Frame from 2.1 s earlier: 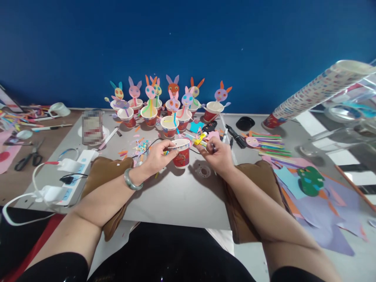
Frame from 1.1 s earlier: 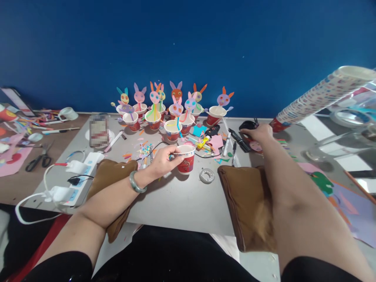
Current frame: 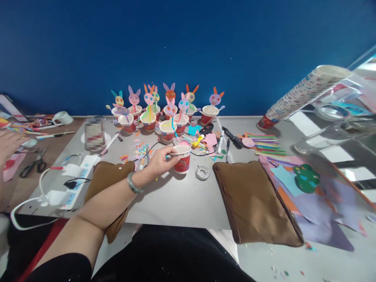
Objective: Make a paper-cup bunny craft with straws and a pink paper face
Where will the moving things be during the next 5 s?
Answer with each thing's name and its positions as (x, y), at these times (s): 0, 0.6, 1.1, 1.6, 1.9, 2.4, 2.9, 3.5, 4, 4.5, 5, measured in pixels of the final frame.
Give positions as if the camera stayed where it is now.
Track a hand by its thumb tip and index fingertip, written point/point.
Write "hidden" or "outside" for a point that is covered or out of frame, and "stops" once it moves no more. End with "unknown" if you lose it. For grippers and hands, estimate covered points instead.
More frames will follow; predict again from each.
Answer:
red paper cup: (182, 159) (182, 160) (182, 158) (182, 158) (181, 159) (180, 166) (177, 154) stops
small dark snips: hidden hidden hidden hidden (196, 152) (195, 152) (193, 155) (188, 158) (186, 159) (185, 161) (190, 160)

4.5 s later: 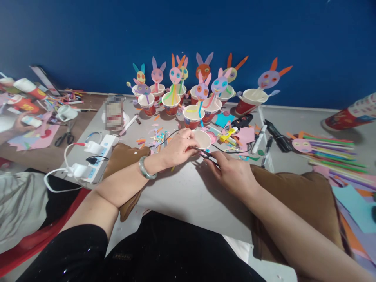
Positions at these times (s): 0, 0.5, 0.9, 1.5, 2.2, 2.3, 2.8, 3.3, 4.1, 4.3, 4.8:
red paper cup: (199, 144) (199, 146) (200, 148) (201, 150) (202, 152) (202, 153) (210, 148) (213, 143) (208, 138) stops
small dark snips: (209, 157) (215, 158) (216, 157) (217, 156) (221, 161) (223, 160) (221, 166) (222, 167) (218, 165) stops
left hand: (198, 150)/(198, 151) (199, 148)/(198, 150) (199, 148)/(198, 149) (200, 147)/(199, 147) (203, 150)/(201, 150) (201, 152)/(200, 152) (203, 157)/(204, 156) (204, 151)/(196, 127) (204, 156)/(199, 127) (202, 154)/(199, 128) (207, 155)/(200, 128)
right hand: (206, 159)/(211, 157) (209, 156)/(211, 159) (209, 155)/(214, 160) (210, 155)/(214, 159) (208, 161)/(213, 154) (211, 158)/(214, 148) (219, 163)/(212, 160) (219, 161)/(213, 157) (218, 163)/(210, 160) (214, 163)/(208, 162) (213, 163)/(207, 157)

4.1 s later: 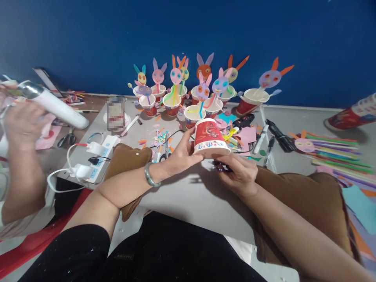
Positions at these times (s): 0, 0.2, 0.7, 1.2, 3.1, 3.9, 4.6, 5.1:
red paper cup: (210, 139) (208, 139) (209, 138) (218, 137) (208, 146) (209, 143) (202, 144) (200, 145)
small dark snips: (220, 165) (219, 166) (221, 165) (225, 161) (218, 169) (228, 155) (229, 151) (221, 153)
left hand: (206, 156)/(200, 128) (204, 154)/(201, 129) (209, 155)/(201, 128) (207, 151)/(209, 131) (205, 143)/(206, 147) (201, 146)/(201, 130) (211, 161)/(209, 140) (206, 152)/(207, 143)
right hand: (220, 163)/(211, 160) (216, 163)/(210, 162) (215, 163)/(209, 157) (217, 159)/(214, 154) (210, 167)/(206, 166) (217, 154)/(219, 162) (223, 151)/(220, 160) (215, 155)/(218, 152)

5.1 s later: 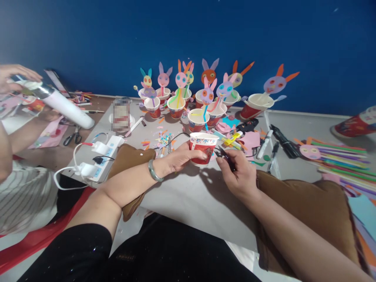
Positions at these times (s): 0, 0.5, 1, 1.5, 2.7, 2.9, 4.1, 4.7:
left hand: (209, 155)/(210, 147) (213, 161)/(211, 146) (214, 161)/(213, 149) (214, 162)/(214, 148) (215, 163)/(214, 152) (215, 163)/(213, 154) (215, 166)/(213, 152) (212, 147)/(213, 151)

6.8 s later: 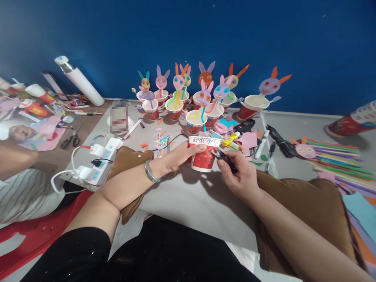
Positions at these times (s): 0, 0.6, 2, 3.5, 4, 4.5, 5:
small dark snips: (223, 157) (219, 155) (225, 156) (233, 160) (228, 153) stops
left hand: (207, 144)/(213, 146) (211, 155)/(209, 140) (212, 154)/(215, 144) (207, 146)/(212, 145) (210, 150)/(213, 145) (212, 155)/(207, 140) (213, 154)/(208, 144)
right hand: (217, 160)/(220, 158) (218, 158)/(218, 161) (226, 156)/(223, 162) (220, 158)/(229, 164) (222, 157)/(225, 151) (222, 157)/(223, 153) (222, 157)/(222, 155)

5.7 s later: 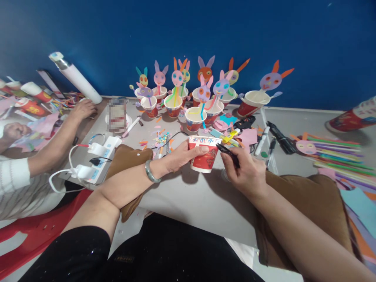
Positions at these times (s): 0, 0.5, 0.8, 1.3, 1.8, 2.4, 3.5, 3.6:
left hand: (210, 147)/(213, 146) (207, 143)/(211, 144) (208, 144)/(211, 146) (209, 145)/(209, 149) (208, 146)/(209, 154) (208, 144)/(209, 159) (207, 150)/(213, 145) (206, 151)/(213, 143)
right hand: (222, 154)/(225, 152) (221, 155)/(225, 152) (222, 155)/(225, 152) (221, 155)/(223, 152) (221, 156)/(222, 153) (221, 158)/(221, 153) (220, 161)/(219, 159) (219, 160)/(218, 159)

